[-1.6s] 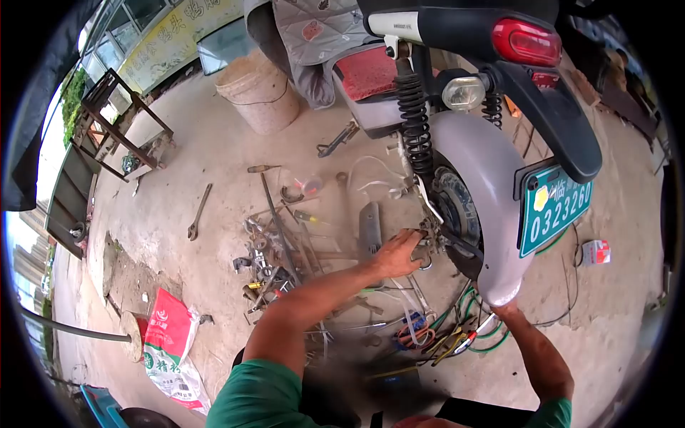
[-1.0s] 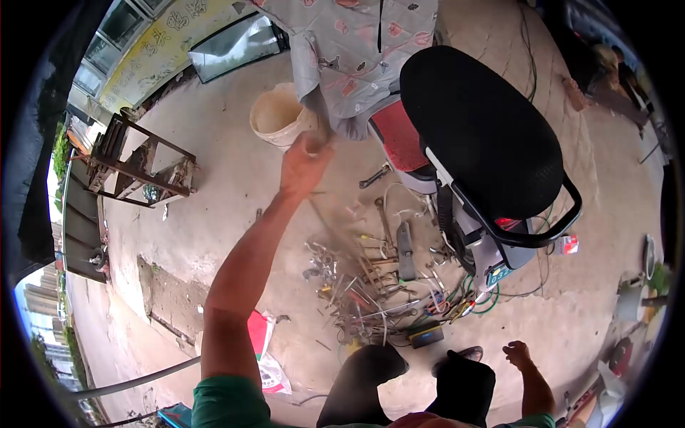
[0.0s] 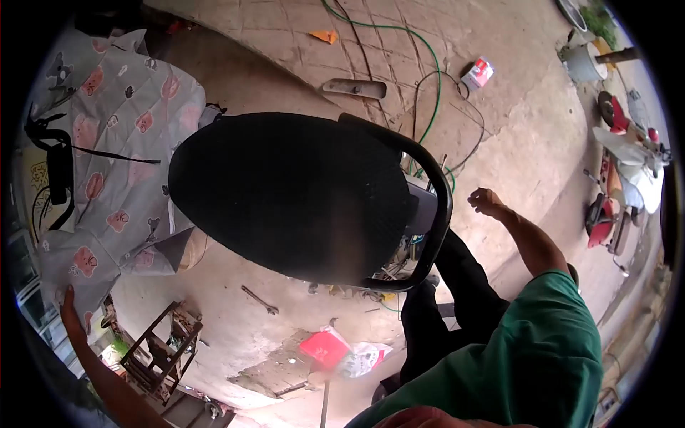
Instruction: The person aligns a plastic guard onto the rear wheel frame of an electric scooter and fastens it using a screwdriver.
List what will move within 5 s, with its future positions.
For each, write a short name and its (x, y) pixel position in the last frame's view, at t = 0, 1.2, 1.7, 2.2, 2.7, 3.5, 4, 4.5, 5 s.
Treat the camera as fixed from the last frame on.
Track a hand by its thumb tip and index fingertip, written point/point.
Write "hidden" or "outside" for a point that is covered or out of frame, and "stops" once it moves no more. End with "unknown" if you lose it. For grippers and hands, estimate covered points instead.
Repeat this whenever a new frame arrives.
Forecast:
left hand: (70, 289)/(69, 285) (87, 311)/(74, 294) (91, 313)/(77, 297) (91, 304)/(76, 288) (91, 301)/(75, 285) (92, 303)/(74, 288) (92, 308)/(72, 293) (84, 314)/(70, 289) (151, 298)/(131, 294)
right hand: (470, 200)/(472, 200) (405, 174)/(396, 186) (404, 174)/(397, 187) (407, 174)/(403, 189) (394, 173)/(392, 183) (395, 175)/(394, 185) (402, 174)/(403, 181) (456, 192)/(458, 195) (430, 241)/(432, 240)

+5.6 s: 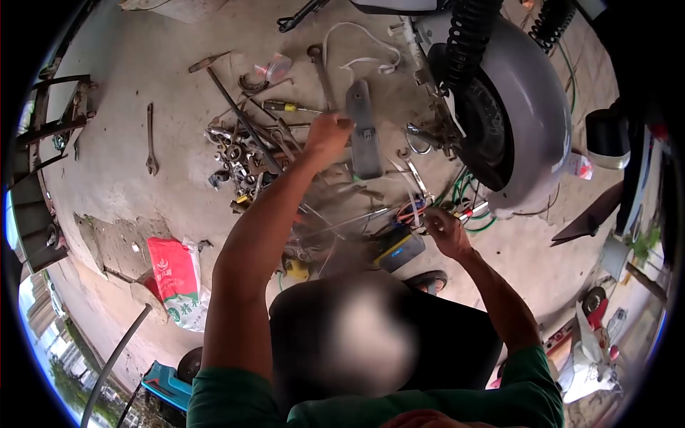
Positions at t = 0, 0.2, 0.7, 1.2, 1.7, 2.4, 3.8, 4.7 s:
dark gray plastic guard: (363, 129) (363, 129) (363, 129) (363, 129) (363, 129) (363, 129) (368, 114) (360, 111)
left hand: (350, 125)/(350, 121) (344, 87)/(343, 80) (375, 19)/(370, 10) (362, 22)/(363, 16) (354, 153)/(354, 146) (361, 186)/(362, 176) (340, 97)/(340, 89) (369, 154)/(383, 112)
right hand: (429, 223)/(427, 213) (394, 176)/(394, 159) (378, 160)/(383, 140) (378, 161)/(383, 141) (387, 162)/(387, 150) (408, 162)/(404, 167) (419, 168)/(412, 171) (403, 180)/(411, 164)

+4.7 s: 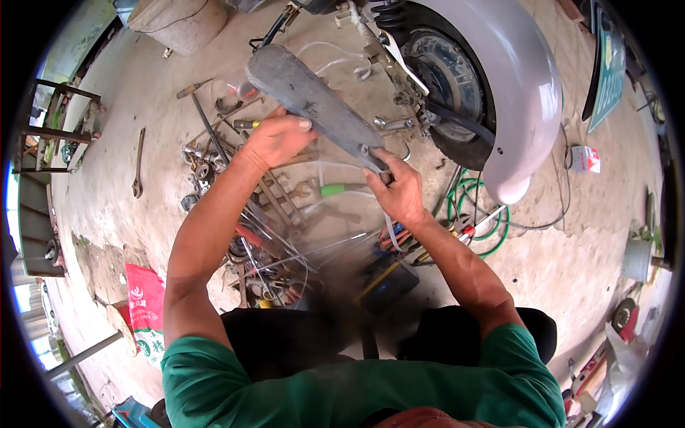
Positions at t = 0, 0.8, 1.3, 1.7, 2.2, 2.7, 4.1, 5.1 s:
dark gray plastic guard: (316, 106) (337, 97) (342, 99) (359, 95) (355, 89) (348, 82) (344, 76) (337, 78)
left hand: (306, 122)/(326, 84) (322, 89)/(339, 79) (322, 107)/(350, 77) (343, 104)/(369, 75) (343, 75)/(361, 82) (351, 65)/(359, 76) (355, 41)/(366, 51) (358, 42)/(370, 49)
right hand: (368, 173)/(375, 151) (369, 168)/(379, 148) (411, 129)/(383, 160) (404, 124)/(387, 147) (373, 143)/(385, 137) (392, 128)/(383, 144) (405, 111)/(388, 135) (401, 109)/(381, 122)

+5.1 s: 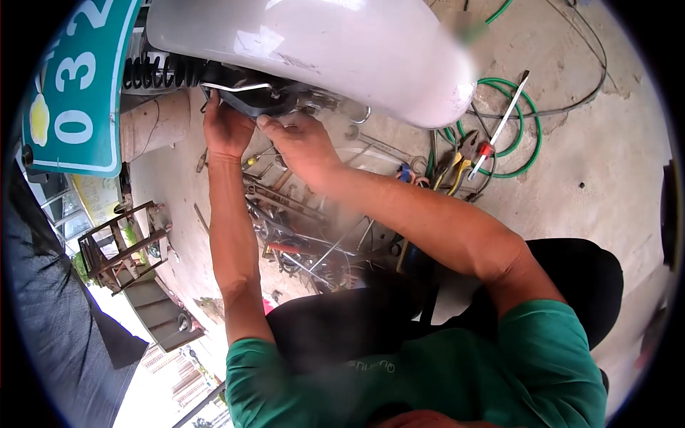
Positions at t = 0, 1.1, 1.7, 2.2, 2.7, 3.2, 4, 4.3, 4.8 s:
dark gray plastic guard: (252, 103) (253, 103) (243, 107) (259, 103) (259, 96) (253, 97) (244, 83) (246, 79) (252, 65)
left hand: (212, 92)/(234, 75) (208, 93)/(232, 79) (206, 90)/(230, 73) (213, 87)/(237, 71) (215, 75)/(233, 60) (211, 74)/(227, 60) (214, 92)/(236, 80) (216, 100)/(240, 85) (210, 98)/(238, 81)
right hand: (261, 121)/(270, 135) (254, 127)/(266, 137) (262, 142)/(276, 154) (276, 131)/(282, 142) (293, 118)/(305, 136) (285, 113)/(301, 133) (322, 151)/(319, 146) (324, 157)/(317, 152) (300, 136)/(301, 128)

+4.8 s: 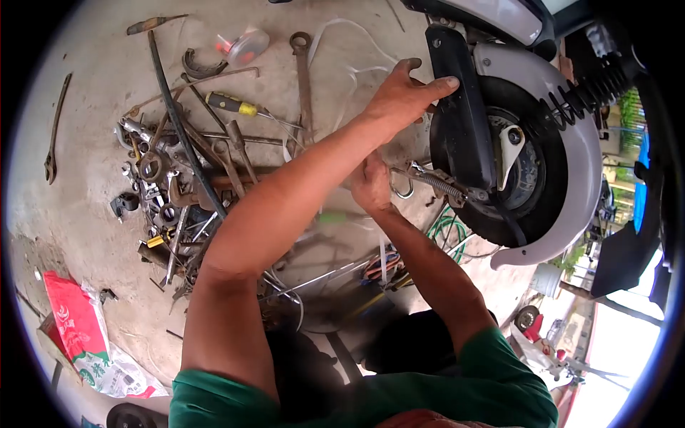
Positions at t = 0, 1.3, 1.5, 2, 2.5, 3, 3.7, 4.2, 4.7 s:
green-handled screwdriver: (341, 217) (341, 217) (341, 217) (341, 217) (341, 217) (350, 219) (400, 245) (395, 242) (388, 235)
small metal screw: hidden hidden hidden (290, 66) (364, 202) (397, 212) (438, 226) (440, 223) (445, 218)
left hand: (457, 86)/(416, 70) (457, 88)/(431, 72) (451, 87)/(420, 74) (297, 74)/(290, 66) (370, 201)/(367, 184) (343, 227)/(342, 215) (397, 268)/(400, 250) (391, 265)/(397, 245) (389, 259)/(393, 239)
right hand: (352, 158)/(355, 149) (339, 166)/(343, 151) (342, 155)/(347, 144) (349, 147)/(349, 138) (364, 223)/(362, 214) (414, 251)/(408, 245) (444, 228)/(438, 229) (446, 225)/(441, 223) (449, 221)/(443, 219)

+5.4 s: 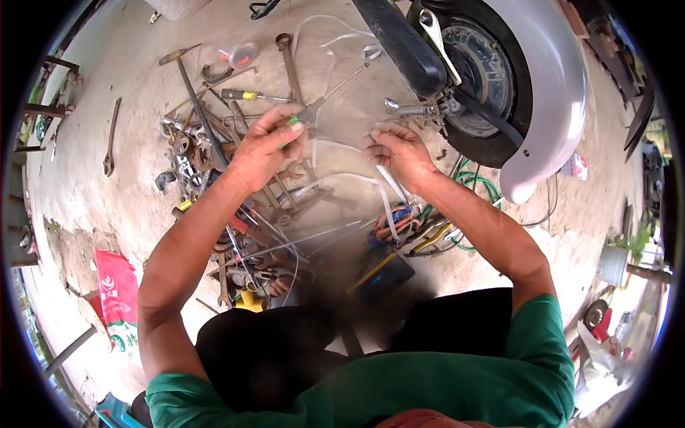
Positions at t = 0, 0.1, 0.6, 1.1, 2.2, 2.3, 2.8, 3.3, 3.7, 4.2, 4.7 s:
dark gray plastic guard: (401, 45) (401, 45) (401, 45) (401, 45) (401, 45) (401, 45) (401, 45) (401, 45) (406, 29) stops
green-handled screwdriver: (311, 108) (297, 87) (289, 40) (305, 34) (306, 27) (307, 27) (307, 26) (301, 23) (303, 22) (303, 19) (299, 18)
small metal screw: (366, 64) (345, 42) (321, 6) (342, 1) stops
left hand: (296, 127)/(303, 112) (283, 103)/(290, 93) (280, 51)/(284, 44) (295, 43)/(300, 34) (299, 34)/(303, 32) (299, 35)/(303, 31) (298, 35)/(302, 30) (291, 31)/(298, 28) (293, 30)/(297, 25) stops
right hand: (376, 132)/(370, 130) (359, 136)/(354, 132) (322, 132)/(316, 112) (324, 133)/(318, 113) (322, 131)/(316, 111) (322, 131)/(316, 112) (322, 131)/(317, 111) (314, 113)/(310, 101) (359, 14)/outside stops

